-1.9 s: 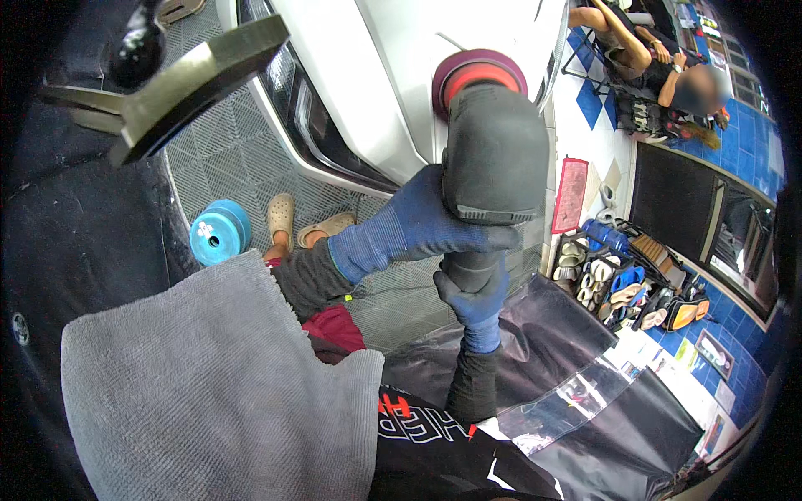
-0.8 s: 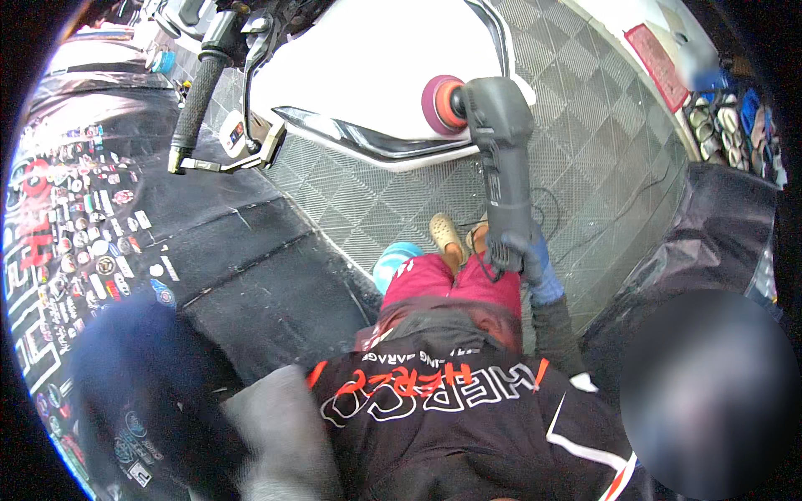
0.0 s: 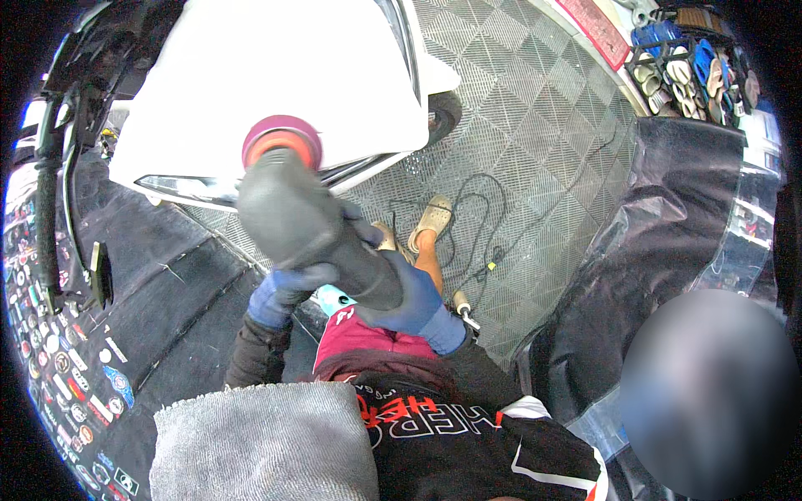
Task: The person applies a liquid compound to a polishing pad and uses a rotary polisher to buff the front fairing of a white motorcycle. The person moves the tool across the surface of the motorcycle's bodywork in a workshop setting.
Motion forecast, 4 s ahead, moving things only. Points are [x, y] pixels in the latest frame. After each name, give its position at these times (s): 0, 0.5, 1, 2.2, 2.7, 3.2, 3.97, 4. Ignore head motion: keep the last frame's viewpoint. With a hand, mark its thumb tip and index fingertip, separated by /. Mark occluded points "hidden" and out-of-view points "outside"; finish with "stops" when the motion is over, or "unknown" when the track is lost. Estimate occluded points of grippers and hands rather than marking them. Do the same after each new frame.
dark gray rotary polisher with maroon pad: [307, 232] [435, 204] [454, 204] [366, 209] [225, 205] [334, 219] [405, 237] [412, 237]
left hand: [337, 278]/[358, 203] [459, 249]/[454, 214] [467, 249]/[463, 214] [399, 247]/[397, 209] [217, 214]/[259, 174] [358, 272]/[360, 218] [427, 285]/[430, 235] [428, 283]/[431, 236]
right hand: [360, 310]/[374, 255] [420, 299]/[425, 258] [429, 290]/[432, 259] [424, 332]/[427, 273] [304, 327]/[320, 259] [380, 331]/[387, 271] [432, 291]/[432, 248] [430, 291]/[430, 251]

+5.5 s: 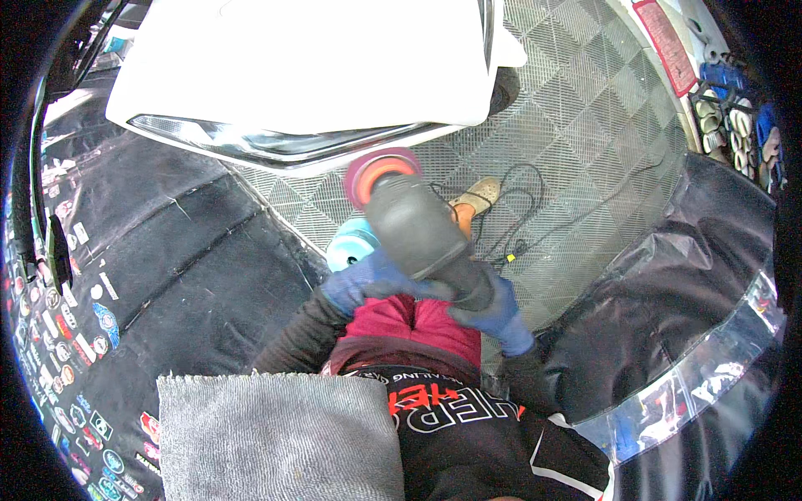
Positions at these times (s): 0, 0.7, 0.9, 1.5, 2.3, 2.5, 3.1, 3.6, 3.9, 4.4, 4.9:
dark gray rotary polisher with maroon pad: [420, 232] [448, 218] [401, 230] [426, 231] [389, 226] [421, 213] [464, 178] [508, 184] [528, 82] [519, 171] [553, 15]
left hand: [439, 303]/[452, 243] [479, 286]/[487, 238] [437, 297]/[442, 242] [455, 296]/[465, 241] [382, 270]/[392, 237] [406, 257]/[419, 227] [484, 263]/[492, 201] [553, 226]/[535, 190] [568, 121]/[558, 106] [565, 196]/[550, 173] [588, 42]/[587, 37]
right hand: [448, 312]/[464, 265] [498, 322]/[504, 268] [464, 334]/[471, 272] [478, 323]/[490, 265] [409, 256]/[402, 227] [437, 228]/[416, 212] [461, 278]/[456, 231] [498, 278]/[486, 245] [534, 196]/[516, 165] [525, 256]/[506, 235] [584, 113]/[560, 101]

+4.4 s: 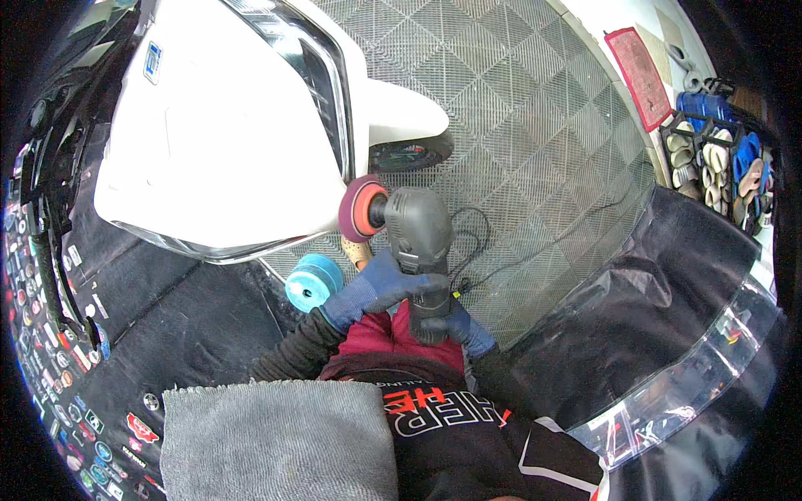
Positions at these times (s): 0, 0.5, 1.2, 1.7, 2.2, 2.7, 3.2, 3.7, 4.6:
dark gray rotary polisher with maroon pad: [419, 244] [441, 102] [431, 209] [441, 177] [433, 167] [417, 217] [451, 102] [436, 244] [436, 250]
left hand: [441, 278]/[439, 252] [460, 139]/[474, 123] [457, 247]/[453, 224] [465, 220]/[462, 192] [461, 224]/[459, 185] [442, 279]/[455, 218] [471, 150]/[478, 109] [454, 272]/[442, 247] [454, 274]/[437, 249]
right hand: [424, 315]/[415, 293] [465, 202]/[452, 185] [436, 293]/[429, 269] [449, 266]/[439, 241] [441, 262]/[442, 233] [434, 304]/[460, 270] [466, 226]/[482, 206] [434, 324]/[429, 290] [445, 322]/[431, 306]

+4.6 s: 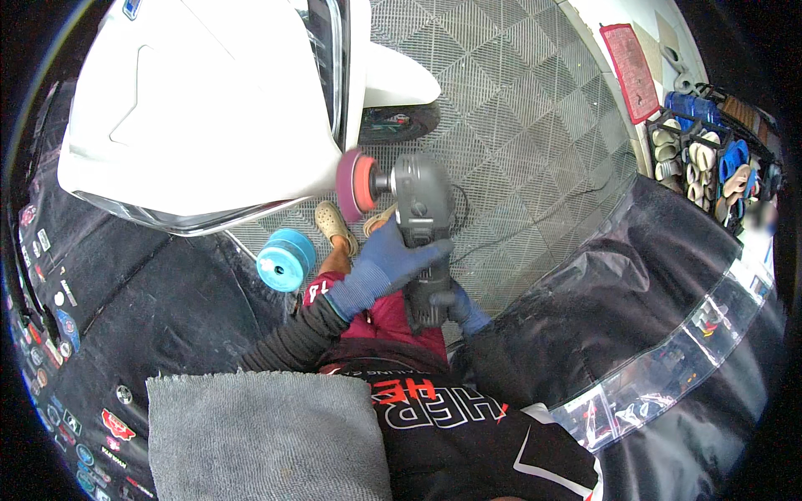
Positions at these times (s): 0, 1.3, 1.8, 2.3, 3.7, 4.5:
dark gray rotary polisher with maroon pad: [422, 223] [411, 189] [426, 136] [423, 191] outside [413, 112]
left hand: [446, 248]/[425, 222] [426, 254]/[426, 200] [454, 206]/[443, 160] [449, 240]/[422, 200] outside [445, 185]/[425, 113]
right hand: [430, 300]/[413, 282] [405, 260]/[426, 223] [415, 234]/[424, 203] [403, 286]/[402, 259] [337, 82]/[386, 54] [426, 254]/[442, 219]

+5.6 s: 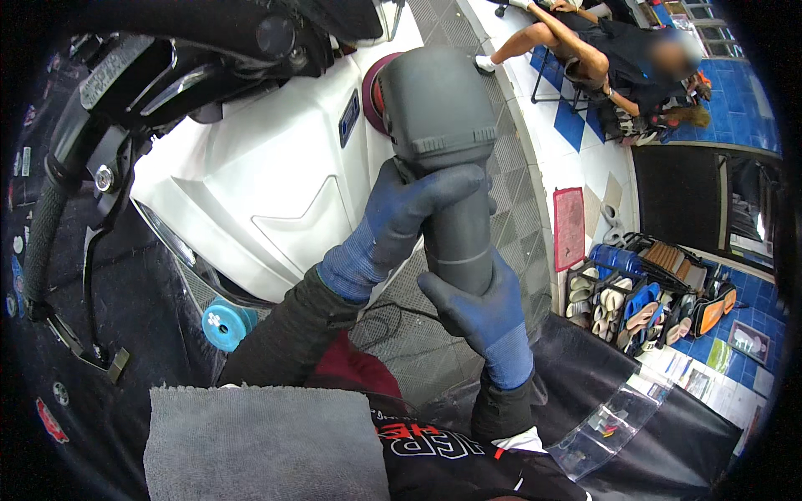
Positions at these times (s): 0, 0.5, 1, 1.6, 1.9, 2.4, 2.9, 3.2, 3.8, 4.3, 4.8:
dark gray rotary polisher with maroon pad: [444, 148] [424, 288] [417, 270] [430, 286] [442, 246] [454, 186] [446, 272] [433, 297] [449, 164] [442, 280] [449, 191]
left hand: [467, 182]/[473, 159] [444, 337]/[450, 302] [435, 325]/[447, 290] [446, 343]/[455, 296] [450, 317]/[461, 261] [471, 235]/[478, 198] [458, 332]/[472, 287] [435, 354]/[449, 299] [461, 179]/[484, 155] [447, 337]/[460, 292] [456, 221]/[479, 193]
right hand: [425, 282]/[446, 255] [409, 374]/[430, 344] [402, 358]/[429, 333] [415, 368]/[449, 335] [434, 346]/[465, 310] [431, 310]/[464, 275] [420, 379]/[460, 344] [416, 384]/[448, 353] [432, 289]/[464, 254] [422, 373]/[450, 340] [433, 318]/[463, 283]

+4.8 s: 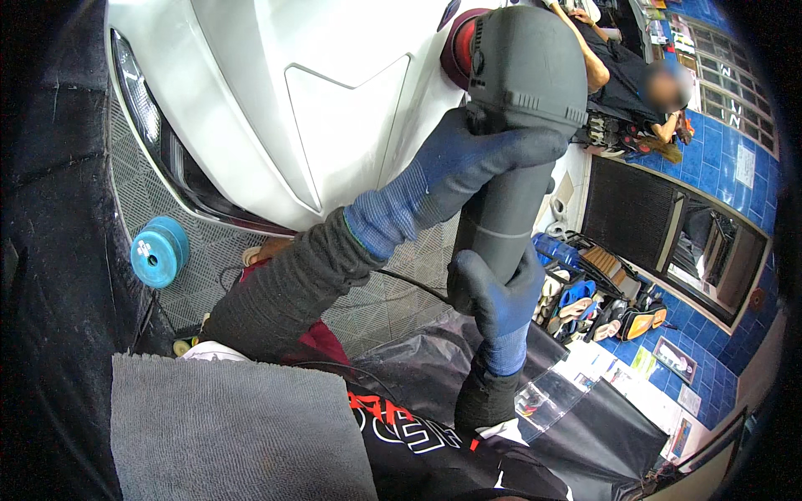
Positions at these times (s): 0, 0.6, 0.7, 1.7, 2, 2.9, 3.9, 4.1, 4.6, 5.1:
dark gray rotary polisher with maroon pad: [516, 125] [442, 253] [449, 245] [438, 233] [407, 268] [429, 228] [458, 204] [493, 152] [431, 230] [471, 144]
left hand: [546, 152]/[546, 137] [459, 294]/[451, 256] [465, 286]/[456, 248] [476, 272]/[453, 240] [443, 306]/[423, 271] [467, 272]/[451, 240] [491, 237]/[474, 207] [537, 187]/[514, 170] [473, 261]/[445, 235] [526, 184]/[494, 162]
right hand: [457, 258]/[484, 227] [391, 335]/[407, 310] [394, 329]/[408, 304] [402, 328]/[400, 297] [381, 350]/[378, 320] [396, 331]/[398, 299] [422, 302]/[411, 277] [463, 257]/[433, 232] [400, 322]/[393, 289] [452, 260]/[433, 225]

